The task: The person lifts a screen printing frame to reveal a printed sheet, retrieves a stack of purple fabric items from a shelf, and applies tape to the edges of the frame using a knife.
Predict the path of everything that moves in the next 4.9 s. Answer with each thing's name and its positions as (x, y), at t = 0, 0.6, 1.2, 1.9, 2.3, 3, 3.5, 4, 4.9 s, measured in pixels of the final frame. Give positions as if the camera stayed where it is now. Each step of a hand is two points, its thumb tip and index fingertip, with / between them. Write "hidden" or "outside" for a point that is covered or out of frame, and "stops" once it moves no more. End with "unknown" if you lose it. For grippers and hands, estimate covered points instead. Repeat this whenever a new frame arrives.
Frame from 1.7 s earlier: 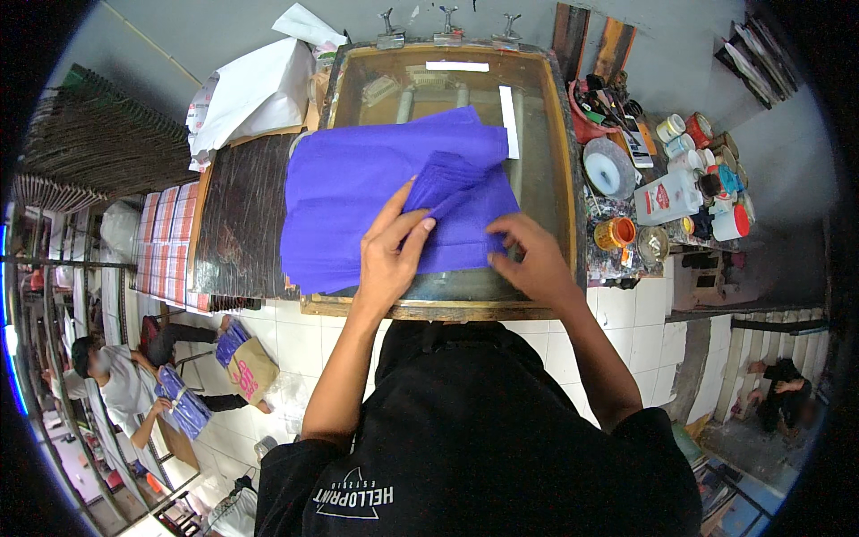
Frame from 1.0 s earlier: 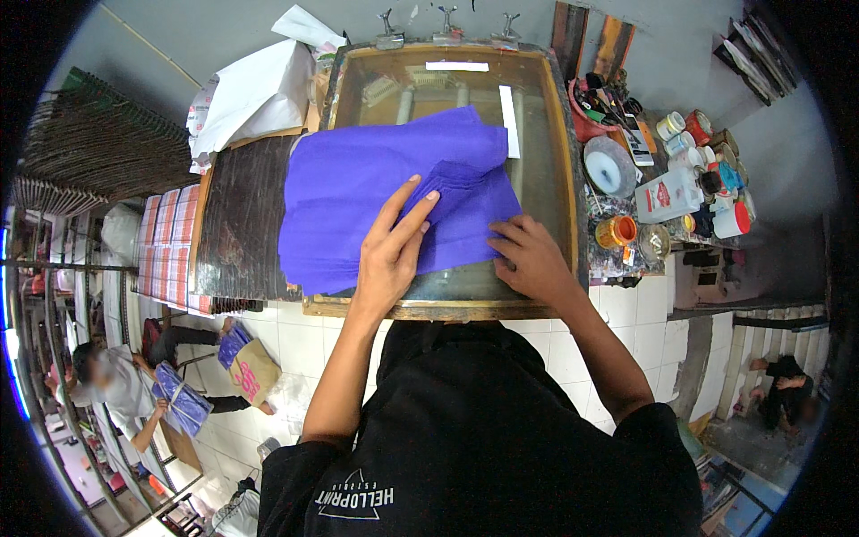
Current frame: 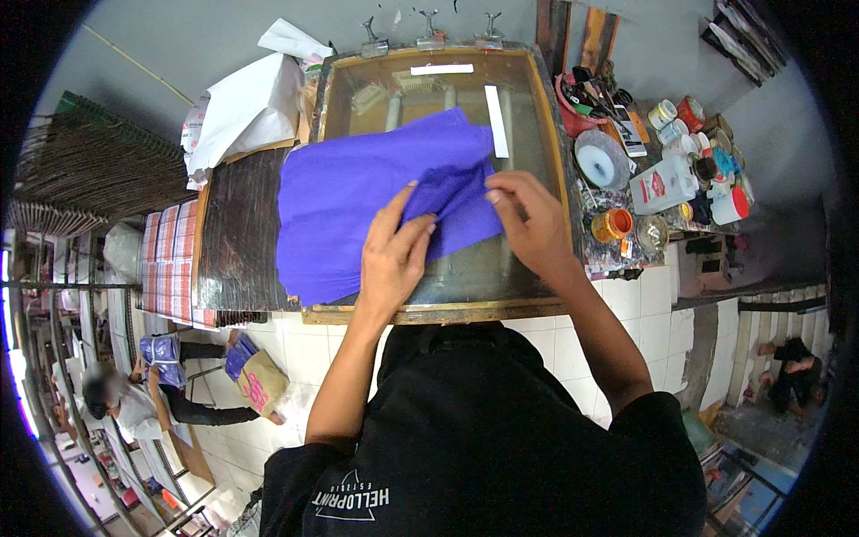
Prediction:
stack of purple fabric bags: (383, 204) (404, 202) (255, 253) (255, 247) (254, 255) stops
white wooden screen printing frame: hidden hidden hidden hidden (579, 453) (579, 453) (579, 453) (591, 440) (615, 462)
roll of clear tape: hidden (297, 159) (297, 159) (297, 159) (314, 152) hidden hidden hidden (291, 183)
left hand: (431, 234)/(431, 218) (335, 205)/(298, 199) (237, 336)/(230, 320) (309, 210)/(298, 188) (318, 174)/(312, 150) (361, 359)/(370, 346) (378, 401)/(372, 388) (381, 402)/(373, 391) (581, 458)/(585, 432)
right hand: (492, 203)/(499, 190) (525, 199)/(514, 202) (282, 216)/(278, 178) (423, 286)/(434, 268) (408, 287)/(416, 266) (486, 397)/(497, 387) (545, 482)/(549, 493) (559, 447)/(565, 450) (584, 469)/(601, 455)

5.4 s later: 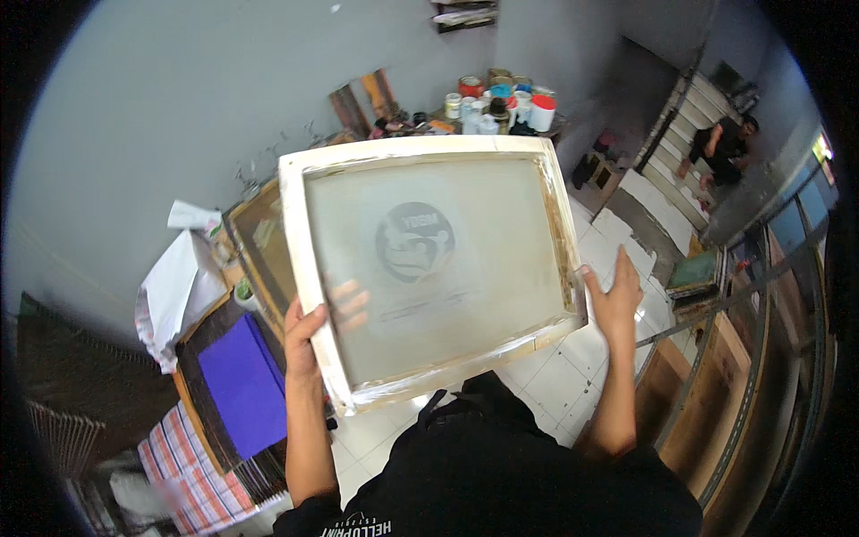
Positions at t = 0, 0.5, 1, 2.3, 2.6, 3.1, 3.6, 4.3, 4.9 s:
white wooden screen printing frame: (432, 262) (348, 281) (344, 261) (350, 265) stops
roll of clear tape: (246, 294) hidden hidden (249, 288) (291, 283) (317, 279) (344, 297) (358, 295) (359, 293)
left hand: (322, 309)/(326, 277) (269, 351)/(267, 333) (288, 331)/(274, 323) (238, 313)/(246, 308) (272, 295)/(274, 287) (274, 285)/(312, 271) (311, 290)/(329, 291) (323, 291)/(345, 289) (377, 306)/(330, 268)
right hand: (590, 270)/(626, 249) (478, 255)/(479, 248) (449, 232)/(448, 222) (311, 272)/(287, 239) (324, 287)/(296, 260) (346, 261)/(327, 269) (367, 290)/(350, 294) (384, 281)/(370, 285) (362, 260)/(361, 277)

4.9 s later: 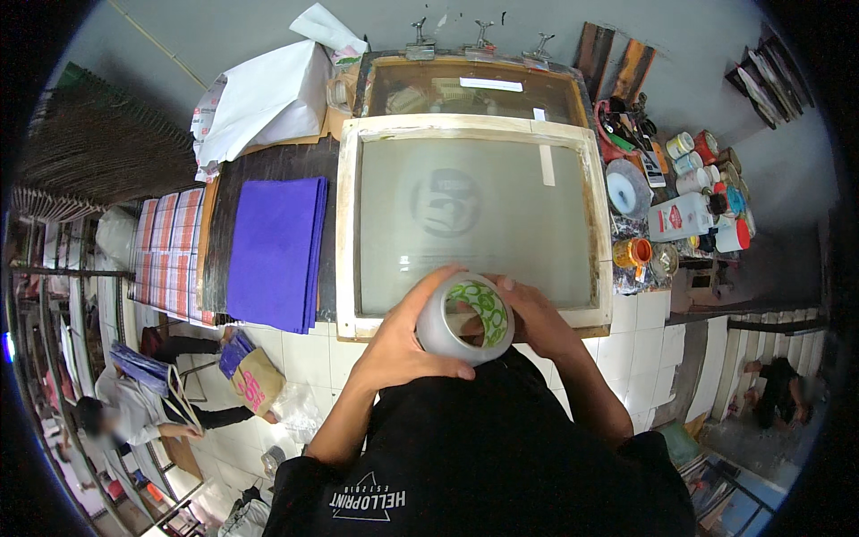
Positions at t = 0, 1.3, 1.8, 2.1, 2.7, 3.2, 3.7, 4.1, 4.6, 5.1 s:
roll of clear tape: (466, 320) (486, 310) (475, 302) (470, 301) (463, 315) (464, 315) (464, 311) (474, 278) (470, 316) (466, 322)
left hand: (473, 373)/(458, 266) (450, 294)/(479, 295) (434, 292)/(467, 287) (432, 297)/(463, 289) (429, 307)/(460, 298) (430, 311)/(461, 298) (431, 302)/(460, 294) (430, 265)/(438, 240) (470, 290)/(475, 301) (438, 308)/(461, 306)
right hand: (499, 280)/(479, 282) (503, 310)/(494, 287) (488, 298)/(481, 276) unknown

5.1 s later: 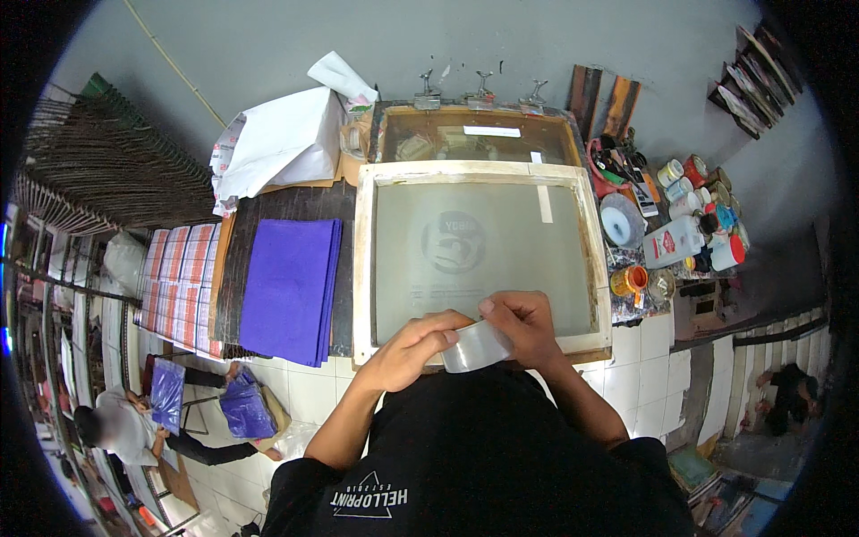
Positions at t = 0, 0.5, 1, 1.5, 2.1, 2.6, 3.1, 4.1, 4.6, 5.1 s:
roll of clear tape: (476, 346) (468, 344) (472, 344) (474, 342) (473, 340) (481, 327) (479, 331) (406, 331) (452, 369) (473, 372)
left hand: (450, 334)/(471, 333) (437, 333)/(468, 327) (439, 336)/(468, 328) (447, 334)/(473, 326) (447, 333)/(474, 323) (450, 320)/(458, 313) (451, 326)/(456, 313) (414, 360)/(414, 339) (462, 388)/(453, 367) (476, 377)/(468, 367)
right hand: (483, 305)/(492, 331) (474, 306)/(482, 324) (475, 306)/(482, 322) (480, 303)/(486, 322) (482, 298)/(486, 320) (494, 281)/(500, 313) (487, 284)/(494, 314) (430, 358)/(435, 349) (484, 358)/(486, 350) (498, 352)/(497, 352)

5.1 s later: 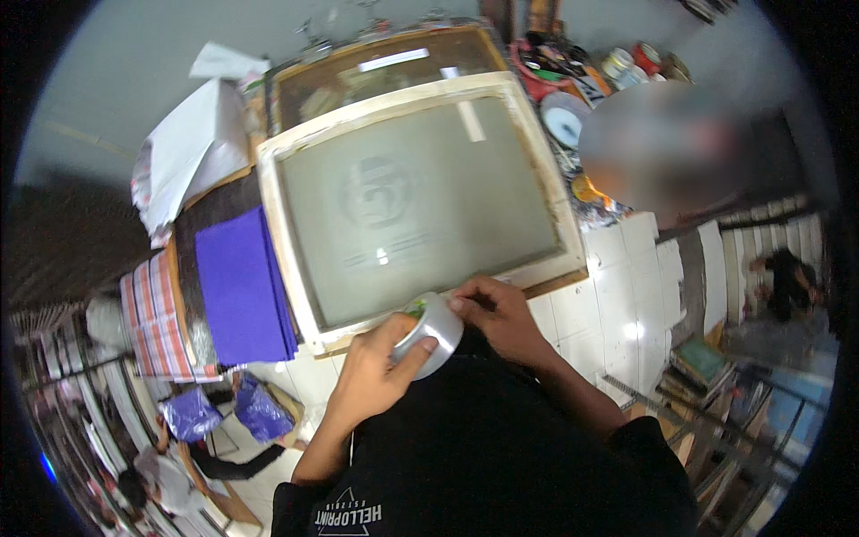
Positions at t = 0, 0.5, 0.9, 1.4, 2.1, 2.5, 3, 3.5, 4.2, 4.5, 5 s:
roll of clear tape: (429, 334) (400, 323) (400, 321) (403, 321) (295, 334) (297, 340) (289, 352) (288, 363) (294, 372) (291, 370) (288, 368)
left hand: (431, 344)/(421, 332) (402, 319)/(393, 314) (403, 315)/(395, 314) (414, 315)/(403, 312) (303, 344)/(303, 324) (308, 345)/(308, 323) (302, 354)/(302, 330) (297, 356)/(297, 332) stops
right hand: (454, 304)/(455, 302) (573, 252)/(575, 247) (573, 249)/(583, 244) (572, 238)/(581, 235) (585, 234)/(585, 232) (604, 216)/(596, 222) (589, 84)/(589, 84) (577, 56)/(577, 52) (571, 76)/(570, 74) (569, 75)/(572, 73) (592, 68)/(598, 66)

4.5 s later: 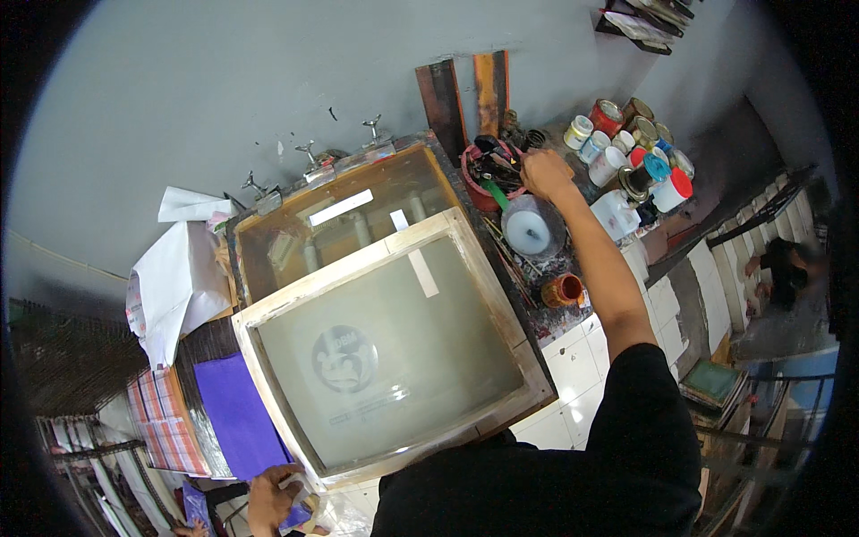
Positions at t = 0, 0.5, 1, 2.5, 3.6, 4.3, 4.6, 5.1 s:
roll of clear tape: (298, 499) (296, 498) (295, 501) (301, 480) (317, 473) (297, 483) (289, 486) (423, 406)
red utility knife: hidden (527, 164) (564, 147) (360, 492) (341, 482) (361, 436) (382, 455) (491, 372)
left hand: (299, 490)/(297, 473) (299, 487)/(298, 471) (301, 486)/(298, 469) (315, 495)/(301, 463) (325, 485)/(309, 462) (310, 494)/(298, 470) (307, 495)/(288, 467) (436, 426)/(424, 386)
right hand: (525, 170)/(528, 166) (547, 161)/(553, 156) (602, 125)/(602, 124) (361, 512)/(368, 503) (352, 505)/(360, 491) (359, 461)/(383, 436) (362, 464)/(370, 460) (460, 395)/(473, 393)

